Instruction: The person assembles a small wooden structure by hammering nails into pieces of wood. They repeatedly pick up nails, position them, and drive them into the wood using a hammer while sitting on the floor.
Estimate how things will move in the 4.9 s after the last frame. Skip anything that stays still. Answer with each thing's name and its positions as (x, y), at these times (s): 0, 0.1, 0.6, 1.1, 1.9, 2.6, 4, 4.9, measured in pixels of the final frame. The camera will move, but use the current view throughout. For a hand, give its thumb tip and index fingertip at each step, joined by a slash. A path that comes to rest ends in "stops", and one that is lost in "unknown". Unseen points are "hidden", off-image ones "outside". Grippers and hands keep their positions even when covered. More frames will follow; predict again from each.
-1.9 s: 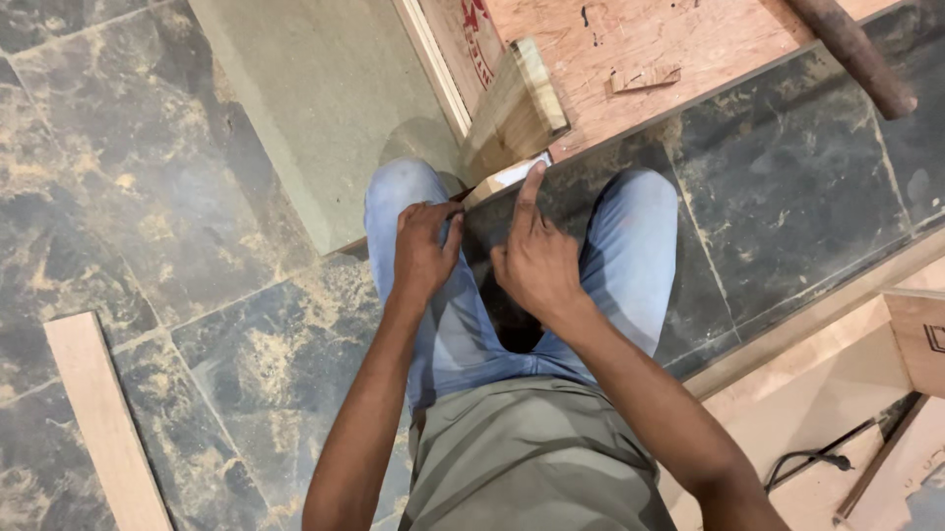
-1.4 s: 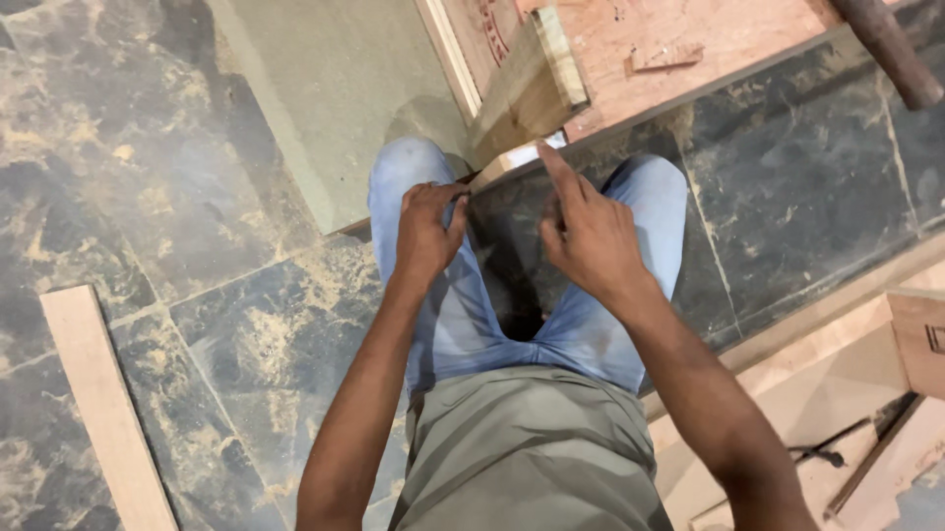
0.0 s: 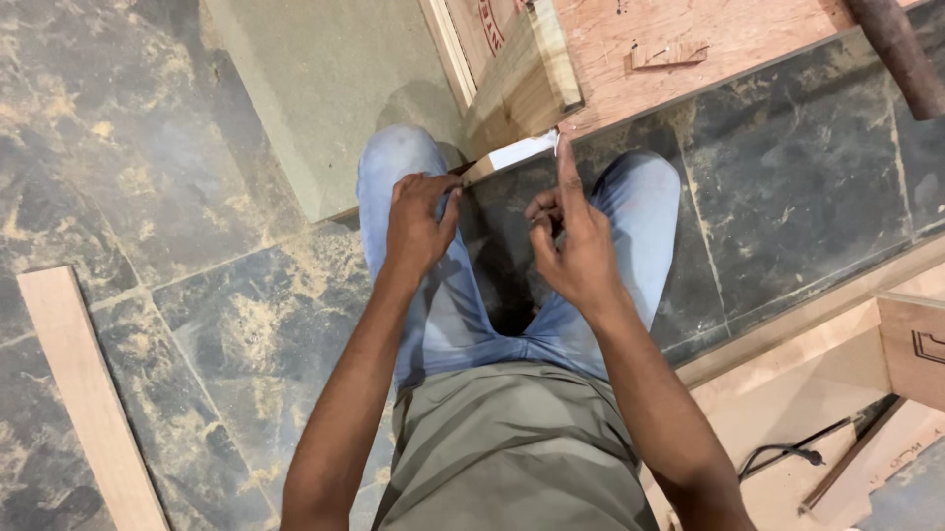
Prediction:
small wooden strip with nails: (669, 55) (669, 55) (669, 55) (669, 55) (669, 55) (710, 175) (562, 234) (590, 234)
left hand: (457, 192)/(459, 182) (456, 192)/(460, 182) (456, 191)/(459, 182) (456, 193)/(459, 183) (497, 191)/(503, 183) (683, 178)/(689, 161) (560, 249)/(560, 231) (580, 248)/(585, 229)
right hand: (540, 224)/(569, 139) (532, 224)/(574, 137) (527, 225)/(547, 140) (497, 224)/(494, 143) (607, 214)/(619, 155) (725, 254)/(764, 172) (594, 264)/(574, 204) (638, 293)/(620, 191)

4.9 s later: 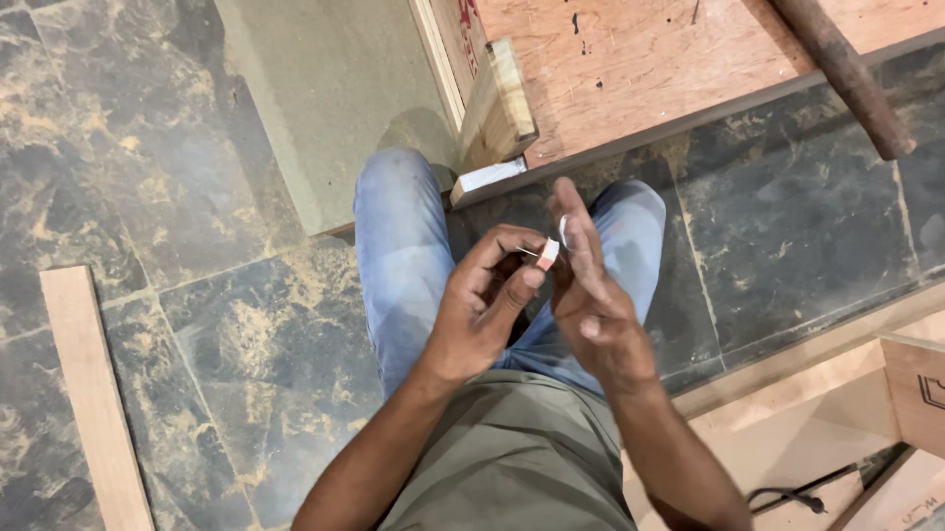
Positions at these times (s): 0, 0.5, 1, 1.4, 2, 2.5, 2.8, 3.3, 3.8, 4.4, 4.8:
small wooden strip with nails: (543, 258) (539, 250) (534, 252) (473, 234) (489, 175) (495, 174) (497, 172) (492, 175) (493, 166) (487, 166) (485, 174)
left hand: (535, 271)/(544, 253) (535, 264)/(539, 244) (531, 267)/(535, 245) (479, 249)/(481, 222) (487, 195)/(471, 128) (491, 192)/(479, 123) (493, 190)/(480, 115) (471, 198)/(460, 167) (464, 189)/(457, 167) (466, 185)/(455, 164) (445, 210)/(423, 158)
right hand: (586, 316)/(570, 219) (585, 316)/(558, 247) (549, 317)/(549, 245) (565, 304)/(561, 240) (576, 270)/(596, 201) (588, 266)/(609, 198) (555, 236)/(594, 178) (525, 176)/(569, 135) (555, 174)/(604, 122) (595, 141)/(646, 83) outside

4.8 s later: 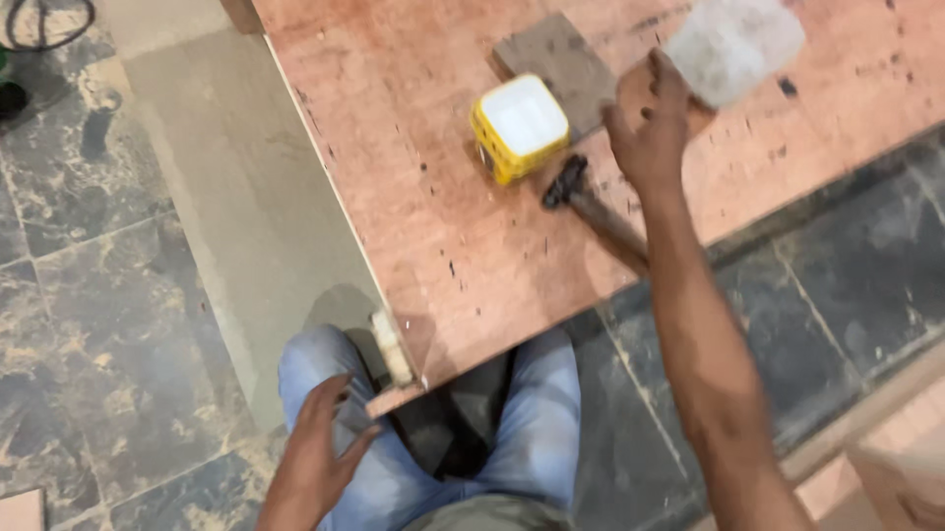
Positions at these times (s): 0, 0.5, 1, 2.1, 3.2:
square gray-brown board: (558, 71) (590, 36) (539, 116) (539, 116) hidden
left hand: (371, 422)/(348, 378) (244, 403)/(266, 417) (245, 451)/(283, 473) outside/(930, 271) outside
right hand: (592, 101)/(645, 36) (561, 85)/outside (488, 294)/(488, 249) outside outside

